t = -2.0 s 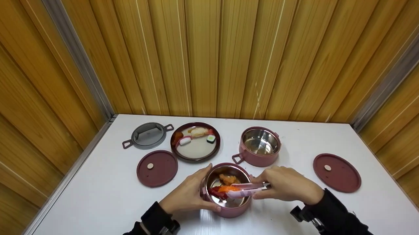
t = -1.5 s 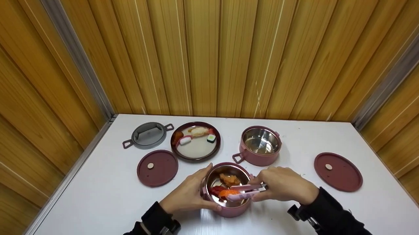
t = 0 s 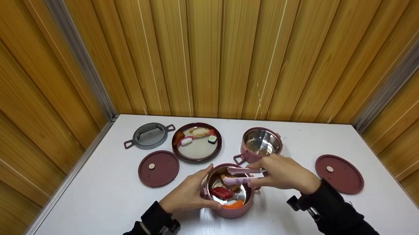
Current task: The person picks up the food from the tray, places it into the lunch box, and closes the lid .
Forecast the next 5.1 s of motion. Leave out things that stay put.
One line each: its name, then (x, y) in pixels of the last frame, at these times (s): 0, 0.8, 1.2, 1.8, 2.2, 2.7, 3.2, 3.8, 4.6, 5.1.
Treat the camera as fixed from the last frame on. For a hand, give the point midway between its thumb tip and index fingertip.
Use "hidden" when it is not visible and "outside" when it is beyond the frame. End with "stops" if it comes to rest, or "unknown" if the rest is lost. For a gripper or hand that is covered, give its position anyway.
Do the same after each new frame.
pink tongs: (243, 176) (224, 141) (207, 138) (195, 137) (194, 139) (195, 143) (194, 143) (196, 146) (202, 145) (211, 145)
pink and white sushi: (186, 141) (186, 141) (186, 141) (186, 141) (184, 140) (184, 143) (185, 143) (187, 145) (192, 144) (201, 142)
left hand: (220, 185) (196, 158) (186, 155) (185, 155) (185, 156) (186, 156) (186, 156) (185, 156) (187, 157) (191, 159)
right hand: (250, 179) (232, 146) (215, 141) (203, 142) (203, 143) (203, 145) (201, 147) (204, 150) (210, 151) (219, 148)

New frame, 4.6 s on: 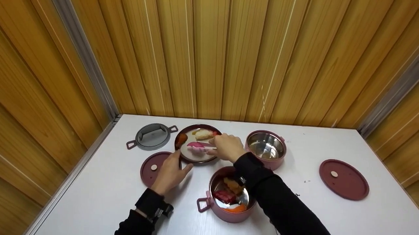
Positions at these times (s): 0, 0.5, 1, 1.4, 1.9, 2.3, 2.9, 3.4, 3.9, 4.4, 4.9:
pink tongs: (206, 147) (215, 147) (228, 146) (236, 149) (249, 159) (255, 169) (260, 186) (256, 194) (254, 193) (253, 194) (251, 191)
pink and white sushi: (196, 146) (205, 144) (217, 142) (224, 144) (235, 152) (239, 162) (241, 180) (240, 192) (241, 200) stops
left hand: (190, 159) (194, 161) (208, 164) (218, 174) (224, 184) (226, 190) stops
right hand: (213, 154) (223, 151) (235, 151) (245, 155) (257, 164) (262, 174) (266, 190) (263, 198) (261, 198) (261, 199) (258, 195)

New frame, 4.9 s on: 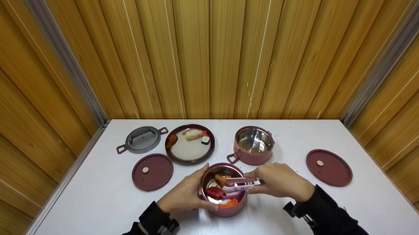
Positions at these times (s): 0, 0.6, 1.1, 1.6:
pink tongs: (241, 185) (232, 161) (220, 138) (202, 132)
left hand: (217, 185) (198, 163) (186, 155) (179, 154)
right hand: (248, 188) (239, 163) (229, 141) (209, 137)

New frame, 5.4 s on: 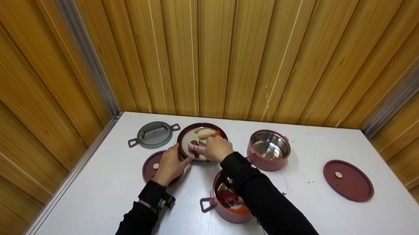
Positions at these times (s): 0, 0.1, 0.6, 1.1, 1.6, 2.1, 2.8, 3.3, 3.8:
pink tongs: (198, 148) (199, 147) (204, 144) (214, 140) (228, 139) (248, 139) (272, 139) (280, 142) (277, 146)
brown chicken drumstick: (195, 147) (195, 147) (200, 144) (209, 139) (221, 137) (241, 138) (265, 135) (273, 140) (273, 145)
left hand: (188, 152) (188, 152) (190, 151) (203, 151) (218, 149) (237, 150) (246, 141) (258, 148) (259, 154)
right hand: (204, 150) (204, 150) (214, 151) (225, 150) (238, 149) (257, 151) (283, 151) (291, 154) (289, 155)

